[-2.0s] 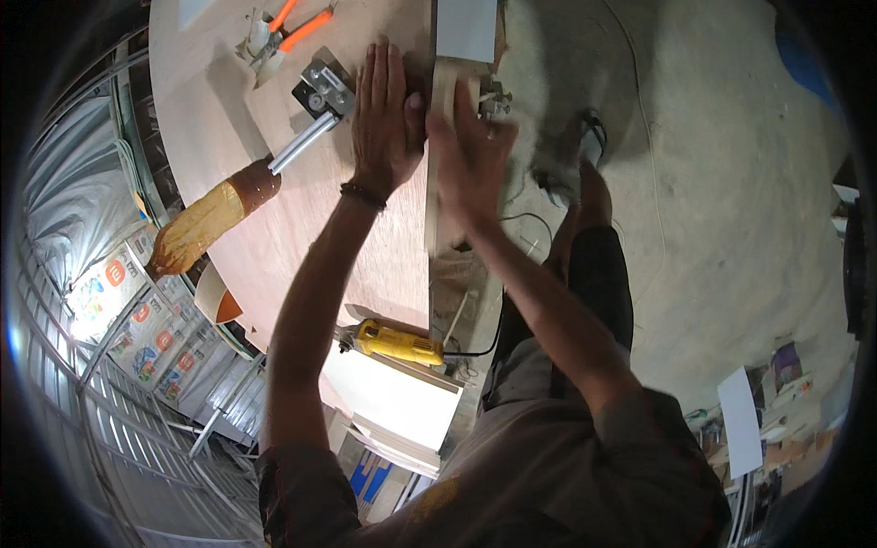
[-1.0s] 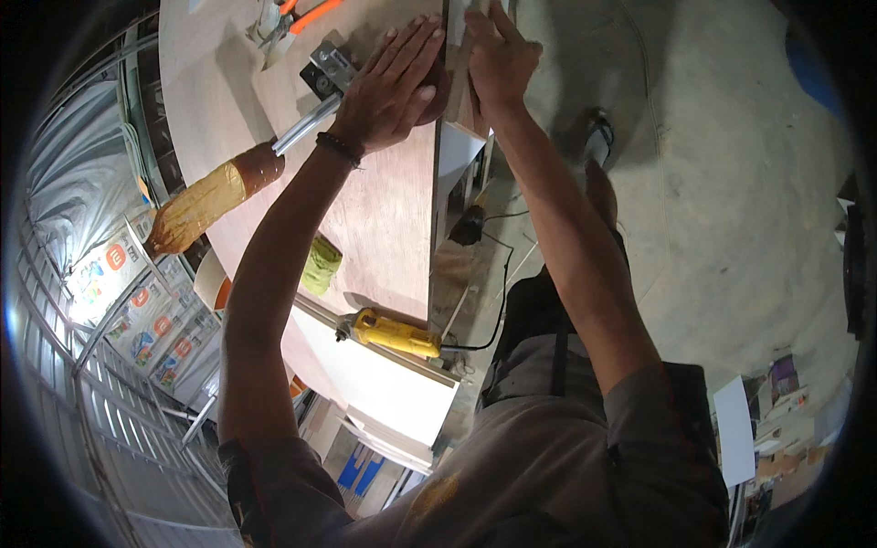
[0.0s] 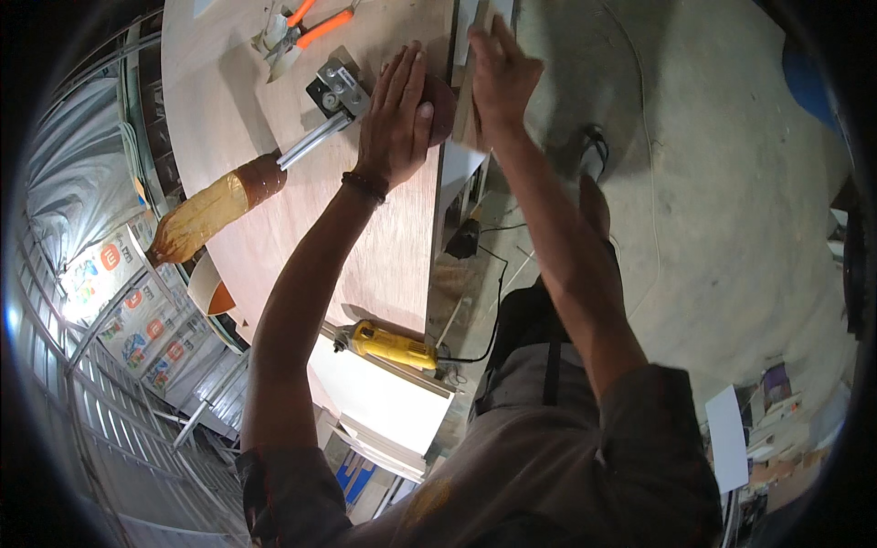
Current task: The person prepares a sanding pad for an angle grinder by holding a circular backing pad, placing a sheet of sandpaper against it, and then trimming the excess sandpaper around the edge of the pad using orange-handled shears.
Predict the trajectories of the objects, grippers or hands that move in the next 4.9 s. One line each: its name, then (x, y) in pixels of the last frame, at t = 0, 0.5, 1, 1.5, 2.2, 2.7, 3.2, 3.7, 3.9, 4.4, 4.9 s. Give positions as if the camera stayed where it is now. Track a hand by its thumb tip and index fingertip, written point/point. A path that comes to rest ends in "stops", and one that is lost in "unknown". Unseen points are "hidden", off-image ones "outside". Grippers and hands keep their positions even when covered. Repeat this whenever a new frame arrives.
long wooden sanding block: (477, 74) (489, 88) (466, 91) (474, 92) (447, 156) (470, 98) (471, 92) (454, 132) (486, 115) (474, 175) (452, 182)
round dark red sanding pad: (423, 111) (422, 115) (415, 113) (424, 112) (406, 122) (422, 111) (418, 121) (405, 122) (417, 116) (417, 116) (405, 117)
left hand: (428, 107)/(420, 57) (428, 106)/(431, 56) (426, 101)/(410, 52) (429, 103)/(418, 51) (420, 107)/(400, 60) (425, 97)/(406, 50) (425, 106)/(422, 57) (416, 108)/(380, 68) (420, 104)/(388, 63) (419, 104)/(393, 61) (417, 106)/(395, 60)
right hand: (468, 46)/(482, 29) (481, 49)/(502, 36) (448, 60)/(474, 41) (460, 56)/(489, 35) (440, 115)/(474, 86) (455, 64)/(491, 38) (463, 57)/(490, 38) (426, 99)/(469, 68) (471, 76)/(496, 56) (461, 139)/(477, 114) (438, 152)/(460, 118)

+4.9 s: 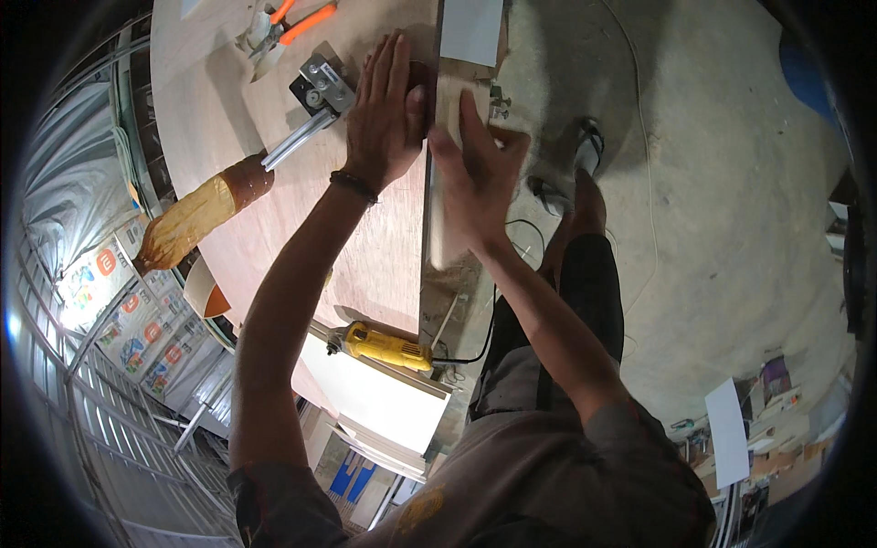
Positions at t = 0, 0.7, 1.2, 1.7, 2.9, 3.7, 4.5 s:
long wooden sanding block: (454, 171) (485, 109) (461, 174) (462, 129) (461, 138) (489, 128) (501, 170)
round dark red sanding pad: (406, 99) (422, 97) (406, 106) (414, 97) (411, 95) (416, 89) (421, 88)
left hand: (420, 87)/(399, 37) (430, 89)/(421, 32) (426, 92)/(418, 34) (431, 89)/(420, 31) (427, 84)/(411, 30) (421, 76)/(387, 37) (431, 67)/(391, 23)
right hand: (440, 138)/(465, 102) (472, 57)/(485, 41) (446, 114)/(482, 80) (447, 81)/(490, 57) (440, 108)/(482, 72) (461, 88)/(494, 53) (487, 142)/(515, 105)

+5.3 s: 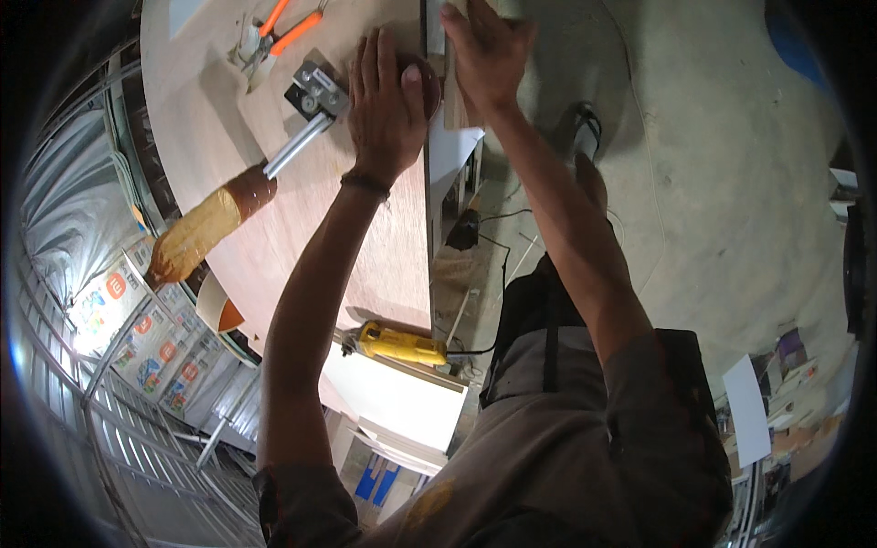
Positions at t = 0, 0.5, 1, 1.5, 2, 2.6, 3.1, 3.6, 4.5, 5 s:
long wooden sanding block: (463, 59) (478, 71) (459, 87) (465, 55) (471, 87) (452, 139) (459, 86) (462, 70) (442, 105) (465, 65)
round dark red sanding pad: (407, 89) (405, 97) (400, 96) (408, 89) (407, 101) (395, 104) (405, 95) (407, 97) (388, 100) (411, 89)
left hand: (418, 77)/(384, 37) (419, 78)/(392, 32) (415, 76)/(388, 30) (415, 70)/(393, 27) (417, 75)/(401, 28) (412, 74)/(400, 28) (412, 73)/(397, 27) (420, 71)/(406, 22) (408, 80)/(383, 32) (414, 70)/(395, 22)
right hand: (435, 40)/(464, 9) (462, 29)/(491, 6) (426, 74)/(467, 34) (448, 30)/(487, 3) (448, 50)/(479, 23) (437, 90)/(456, 62) (433, 61)/(462, 34) (448, 38)/(474, 12) (413, 72)/(451, 34) (439, 35)/(459, 10)

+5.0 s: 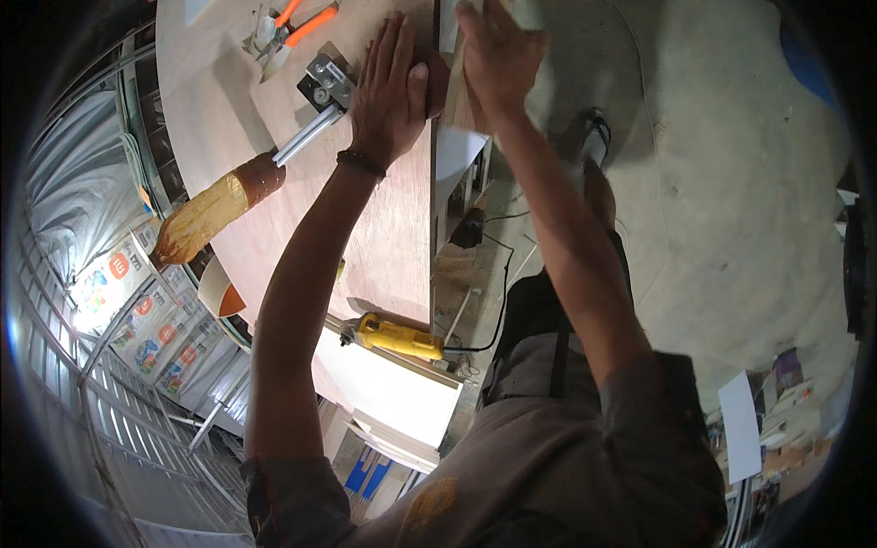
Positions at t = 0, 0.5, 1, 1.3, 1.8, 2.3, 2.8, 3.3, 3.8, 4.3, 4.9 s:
long wooden sanding block: (470, 63) (484, 75) (501, 67) (456, 154) (445, 137) (462, 73) (479, 54) (452, 143) (464, 82) (465, 47) (467, 145)
round dark red sanding pad: (417, 85) (410, 93) (406, 90) (399, 91) (402, 89) (405, 87) (415, 84) (395, 100) (410, 91) (414, 82) (410, 95)
left hand: (419, 67)/(402, 21) (413, 72)/(395, 29) (416, 75)/(406, 24) (408, 65)/(379, 22) unknown
right hand: (445, 34)/(464, 10) (467, 46)/(493, 24) (488, 32)/(527, 14) (436, 114)/(473, 76) (429, 104)/(463, 65) (433, 47)/(475, 18) (441, 42)/(476, 10) (426, 106)/(460, 75) (430, 62)/(474, 29) (447, 22)/(479, 1) (453, 90)/(469, 66)

